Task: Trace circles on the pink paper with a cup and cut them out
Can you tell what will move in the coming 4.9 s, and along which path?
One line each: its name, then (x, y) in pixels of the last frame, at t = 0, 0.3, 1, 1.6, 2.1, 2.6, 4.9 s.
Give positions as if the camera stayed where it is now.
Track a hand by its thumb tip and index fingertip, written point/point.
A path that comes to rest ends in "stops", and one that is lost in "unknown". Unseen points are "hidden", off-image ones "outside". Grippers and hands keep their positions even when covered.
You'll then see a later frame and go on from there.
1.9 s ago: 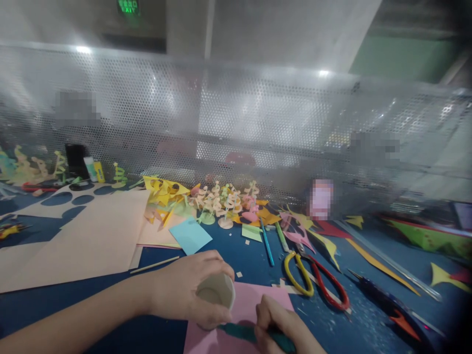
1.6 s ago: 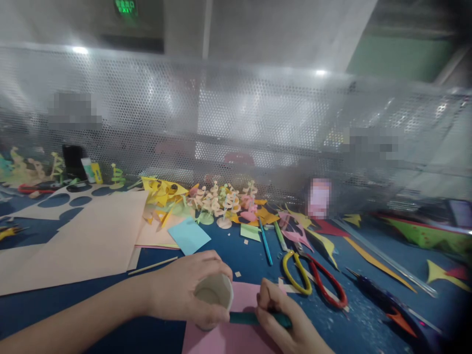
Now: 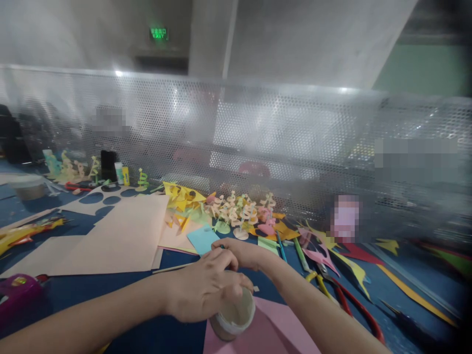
paper cup: (232, 315) (232, 313) (234, 310) (235, 306) (236, 306) (235, 283) (282, 320)
teal marker pen: hidden hidden hidden (266, 273) (273, 338) (312, 297) hidden
left hand: (251, 291)/(257, 298) (253, 300)/(258, 298) outside/(256, 294) (253, 351)/(253, 297) (254, 346)/(254, 297) (246, 276)/(248, 263) outside/(302, 308)
right hand: (227, 266)/(218, 259) (220, 268)/(215, 259) (222, 264)/(218, 256) (253, 261)/(265, 275) (281, 328)/outside (316, 277)/(327, 304) unknown

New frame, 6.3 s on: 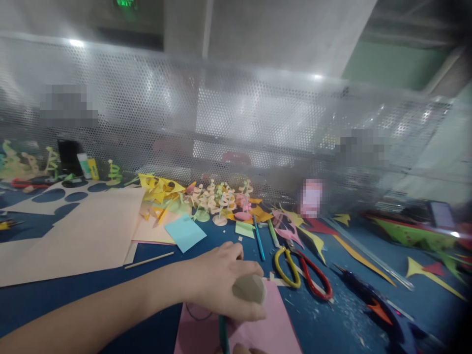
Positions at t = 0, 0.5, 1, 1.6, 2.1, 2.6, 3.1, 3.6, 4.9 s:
teal marker pen: hidden hidden (282, 322) (285, 307) (284, 299) (251, 252) hidden hidden (275, 278)
left hand: (263, 323)/(265, 284) (266, 324)/(263, 282) (266, 323)/(263, 281) (267, 323)/(263, 282) (265, 322)/(263, 283) (264, 278)/(261, 286) (263, 282)/(256, 286) (265, 289)/(257, 289) (274, 332)/(261, 281)

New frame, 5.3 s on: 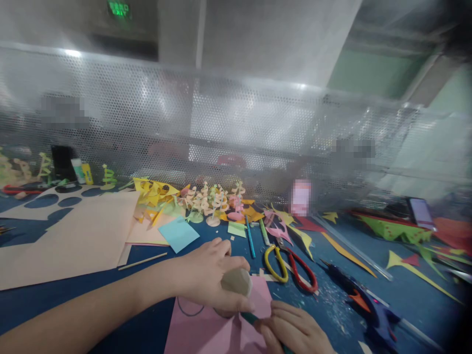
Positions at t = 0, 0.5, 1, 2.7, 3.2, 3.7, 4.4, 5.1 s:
paper cup: (234, 289) (241, 248) (269, 290) (271, 290) (270, 290) (271, 291) (271, 291) (266, 297)
teal marker pen: (254, 322) (316, 259) (327, 257) (241, 314) (266, 321) (300, 330) (311, 301) (271, 253)
left hand: (257, 318)/(247, 276) (254, 243)/(252, 230) (296, 323)/(283, 276) (295, 325)/(285, 280) (296, 324)/(284, 280) (296, 326)/(284, 279) (295, 326)/(285, 279) (290, 272)/(282, 280)
right hand: (264, 317)/(258, 340) (335, 243)/(323, 255) (352, 242)/(336, 253) (241, 318)/(239, 343) unknown

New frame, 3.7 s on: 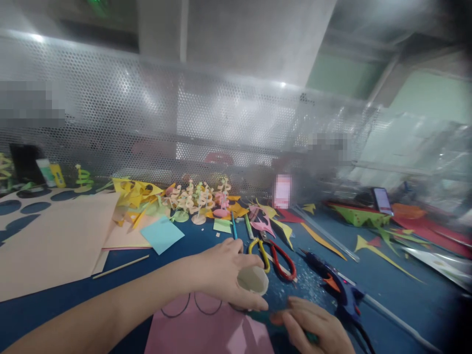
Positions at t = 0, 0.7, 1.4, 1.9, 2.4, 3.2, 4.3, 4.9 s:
paper cup: (251, 285) (251, 285) (246, 292) (245, 294) (245, 294) (247, 288) (247, 287) (251, 282)
teal marker pen: (277, 321) (289, 290) (253, 248) hidden hidden hidden hidden (292, 330)
left hand: (272, 318)/(264, 272) (271, 317)/(265, 272) (266, 266)/(262, 273) (267, 270)/(261, 270) (268, 275)/(262, 267) (277, 302)/(264, 268) (276, 308)/(261, 271) (275, 298)/(263, 271)
right hand: (287, 317)/(276, 328) (282, 270)/(278, 289) (247, 232)/(248, 248) (226, 236)/(234, 249) (219, 239)/(226, 249) (217, 242)/(226, 251) (252, 240)/(254, 259) (287, 313)/(276, 329)

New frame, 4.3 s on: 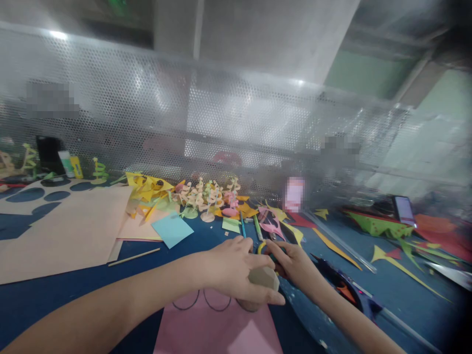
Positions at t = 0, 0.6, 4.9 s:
paper cup: (260, 286) (263, 282) (183, 345)
teal marker pen: hidden (306, 334) (235, 348)
left hand: (292, 310)/(273, 272) (289, 300)/(276, 272) outside/(210, 331)
right hand: (264, 241)/(265, 260) (302, 316)/(289, 331) (231, 309)/(230, 351)

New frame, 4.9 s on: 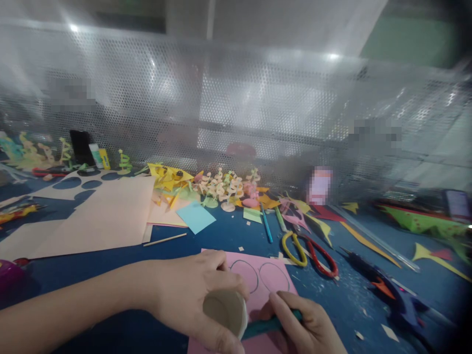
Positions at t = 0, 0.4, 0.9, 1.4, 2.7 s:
paper cup: (224, 316) (224, 317) (218, 326) (217, 330) (221, 320)
teal marker pen: (270, 325) (269, 309) (263, 278) hidden hidden
left hand: outside/(247, 307) outside/(246, 308) (251, 316)/(250, 312) (239, 316)/(250, 307) outside/(248, 300)
right hand: (265, 290)/(264, 327) (267, 280)/(261, 308) (261, 250)/(259, 276) (203, 237)/(218, 254) (194, 246)/(212, 254)

